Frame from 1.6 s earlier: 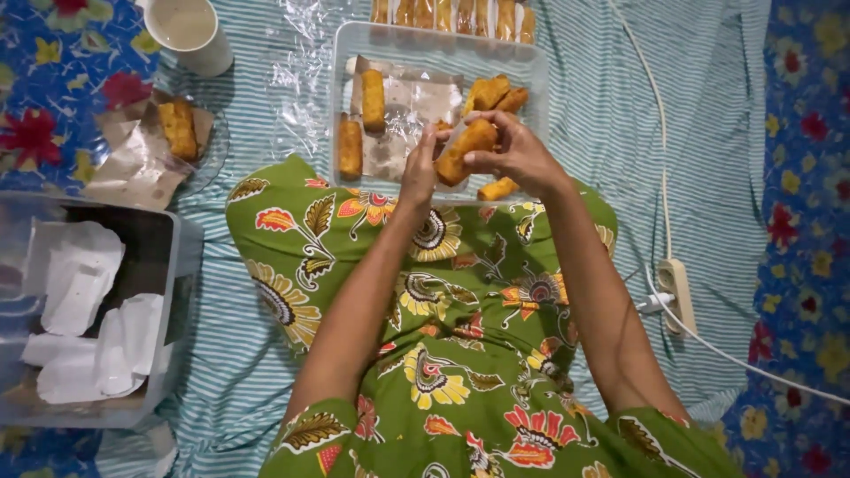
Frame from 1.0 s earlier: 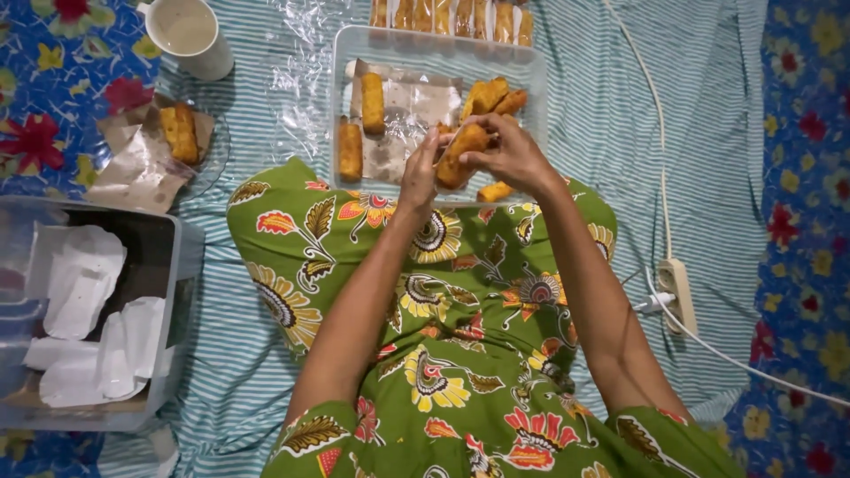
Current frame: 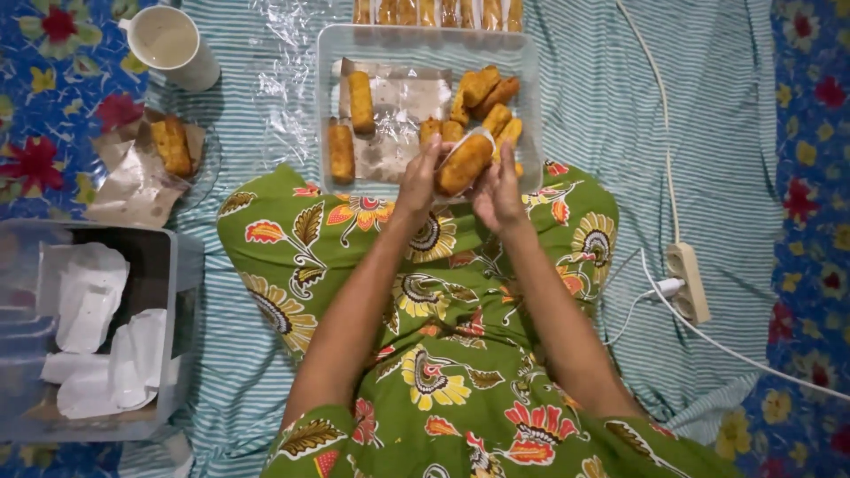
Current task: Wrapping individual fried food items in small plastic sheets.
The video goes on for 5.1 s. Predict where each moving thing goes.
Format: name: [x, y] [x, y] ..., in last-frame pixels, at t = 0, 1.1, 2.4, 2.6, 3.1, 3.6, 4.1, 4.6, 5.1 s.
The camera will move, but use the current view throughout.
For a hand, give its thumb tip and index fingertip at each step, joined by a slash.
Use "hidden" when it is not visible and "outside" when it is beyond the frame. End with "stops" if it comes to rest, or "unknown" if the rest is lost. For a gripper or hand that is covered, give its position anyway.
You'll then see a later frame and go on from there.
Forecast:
breaded fried roll: [465, 163] [479, 170] [471, 173] [478, 167] [478, 164] [475, 168] [474, 170] [458, 156] [449, 133]
white paper liner: [475, 135] [484, 137] [483, 140] [495, 138] [495, 140] [496, 146] [494, 148] [480, 134] [460, 118]
left hand: [442, 138]/[466, 147] [469, 209]/[483, 135] [475, 222]/[469, 134] [484, 203]/[465, 147] [479, 195]/[467, 158] [480, 200]/[470, 155] [476, 196]/[467, 161] [467, 180]/[455, 152] [445, 155]/[436, 131]
right hand: [513, 141]/[460, 139] [538, 130]/[471, 132] [527, 128]/[470, 132] [537, 135]/[484, 136] [535, 139]/[487, 137] [487, 163]/[490, 148] [487, 168]/[486, 152] [500, 149]/[488, 136] [540, 162]/[524, 145]

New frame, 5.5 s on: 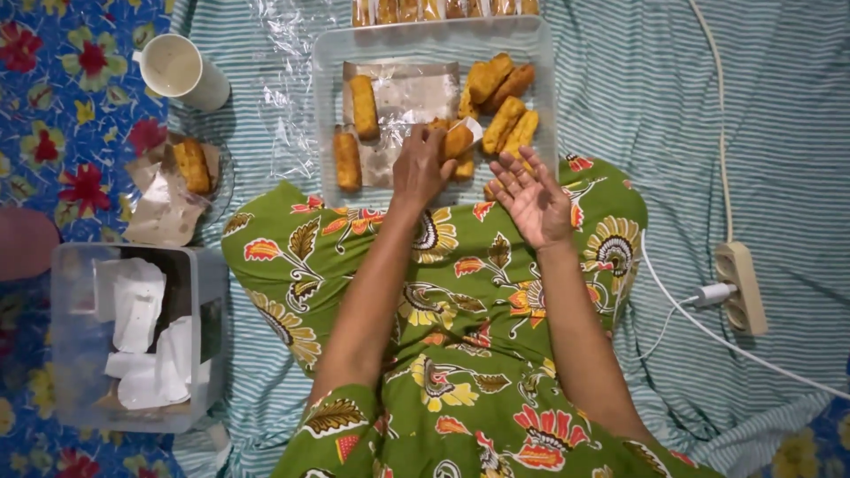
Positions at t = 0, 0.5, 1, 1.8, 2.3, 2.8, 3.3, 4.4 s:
breaded fried roll: [456, 141] [457, 141] [454, 147] [436, 152] stops
white paper liner: [471, 127] [472, 127] [468, 129] hidden hidden hidden hidden [444, 129]
left hand: [453, 166]/[443, 137] [457, 165]/[442, 141] [452, 157]/[437, 166] [412, 136]/[399, 111] [351, 144]/[419, 99] [389, 117]/[383, 94] [362, 136]/[388, 133] [143, 296]/[127, 299]
right hand: [543, 167]/[523, 148] [545, 167]/[525, 149] [551, 168]/[527, 154] [412, 170]/[425, 100] [491, 125]/[509, 82] [390, 168]/[369, 99] [474, 146]/[489, 101] [463, 196]/[478, 160]

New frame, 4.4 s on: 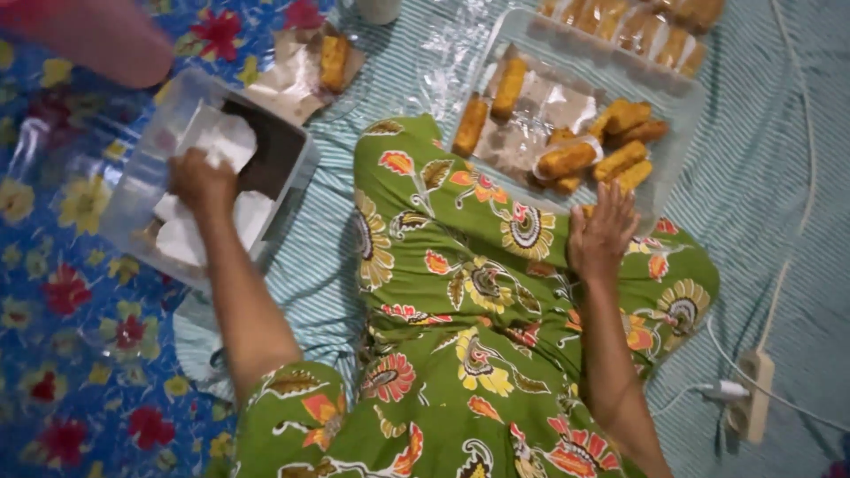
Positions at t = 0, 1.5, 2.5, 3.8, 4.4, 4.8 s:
small clear plastic wrapper: hidden hidden [485, 22] [610, 143] [616, 151] [616, 193]
left hand: [221, 161]/[205, 156] [411, 91]/[408, 96] [454, 30]/[450, 29] [449, 54]/[447, 33] [483, 70]/[488, 73] [492, 158]/[493, 149]
right hand: [578, 208]/[605, 183] [570, 207]/[593, 186] [560, 159]/[575, 135] [652, 160]/[642, 158] [650, 173]/[639, 171] [646, 206]/[634, 206]

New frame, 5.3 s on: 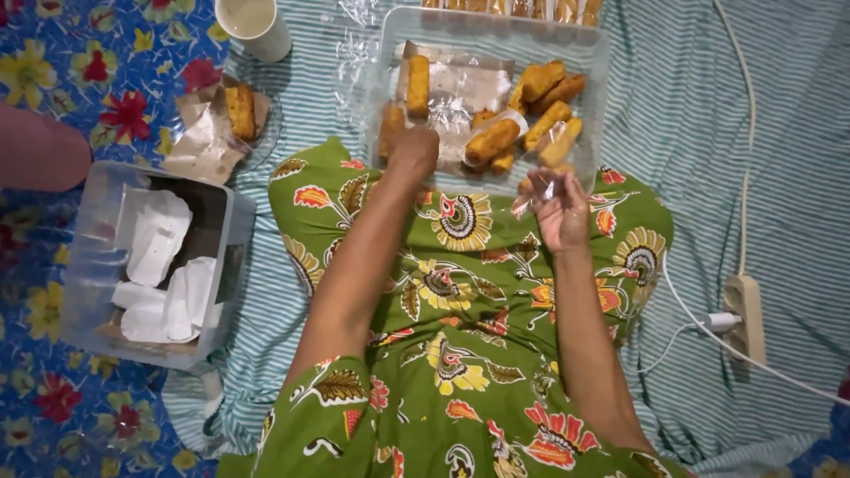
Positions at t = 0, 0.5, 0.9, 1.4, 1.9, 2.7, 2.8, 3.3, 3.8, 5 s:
small clear plastic wrapper: [546, 170] [548, 173] [548, 173] [548, 173] [547, 171] [552, 158] [553, 162] [549, 176] [541, 192] [506, 193]
small clear plastic wrapper: [418, 126] [411, 124] [401, 108] [427, 81] [345, 28] hidden hidden hidden hidden hidden
left hand: [414, 152]/[416, 153] [417, 149]/[419, 152] [437, 132]/[436, 131] [430, 90]/[431, 92] [350, 81]/[350, 74] [530, 190]/[521, 149] [527, 188]/[521, 147] [521, 209]/[532, 195] [528, 183]/[524, 154] [503, 151]/[497, 139]
right hand: [573, 174]/[565, 178] [570, 176]/[563, 179] [569, 177]/[562, 179] [567, 175]/[556, 179] [565, 175]/[555, 177] [590, 162]/[581, 161] [589, 161]/[578, 160] [596, 153]/[587, 156] [567, 153]/[563, 161] [504, 202]/[511, 185]

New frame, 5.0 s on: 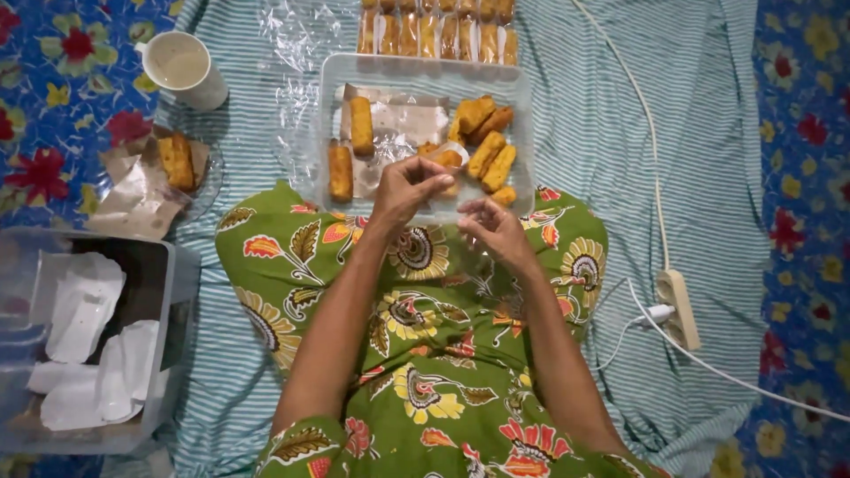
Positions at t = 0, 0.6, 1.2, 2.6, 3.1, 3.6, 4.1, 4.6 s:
small clear plastic wrapper: [458, 219] [466, 184] [471, 191] [483, 227] [481, 233] [478, 241] [476, 244] [481, 235]
left hand: [452, 181]/[445, 171] [441, 153]/[427, 163] [434, 156]/[423, 164] [472, 184]/[464, 159] [467, 190]/[469, 192] [469, 220]/[468, 209] [471, 229]/[468, 215] [476, 234]/[475, 217]
right hand: [458, 228]/[462, 212] [500, 216]/[509, 198] [531, 205]/[531, 201] [474, 200]/[477, 203] [471, 210]/[473, 212] [471, 221]/[474, 216] [470, 227]/[470, 219] [484, 211]/[473, 207]

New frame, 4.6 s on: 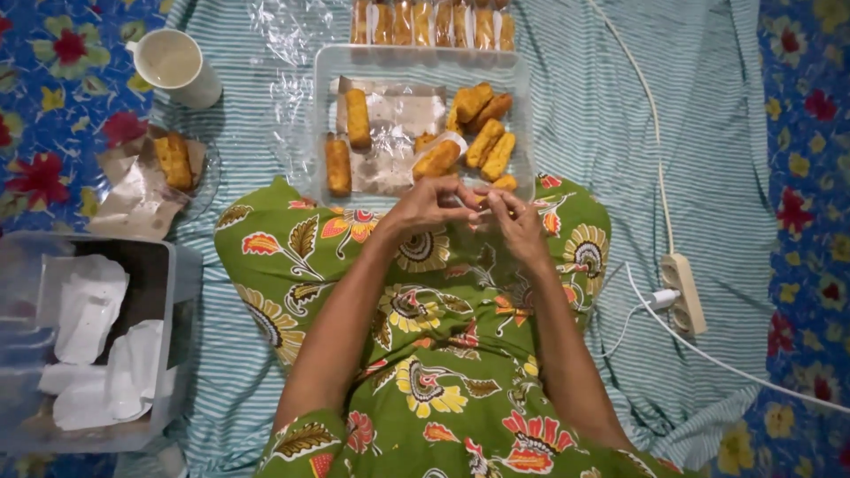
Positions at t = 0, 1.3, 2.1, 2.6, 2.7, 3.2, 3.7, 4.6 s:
small clear plastic wrapper: [483, 226] [490, 205] [499, 202] [503, 195] [505, 193] [503, 190] [494, 189] [509, 200]
left hand: [478, 225]/[477, 207] [462, 191]/[458, 180] [466, 199]/[462, 192] [468, 192]/[464, 185] [468, 189]/[465, 184] [469, 184]/[469, 180] [462, 177]/[461, 174] [473, 203]/[485, 197]
right hand: [485, 201]/[474, 198] [527, 212]/[527, 211] [545, 195]/[538, 201] [555, 186]/[546, 186] [560, 181]/[550, 180] [555, 183]/[548, 187] [511, 206]/[532, 188] [548, 177]/[539, 163]

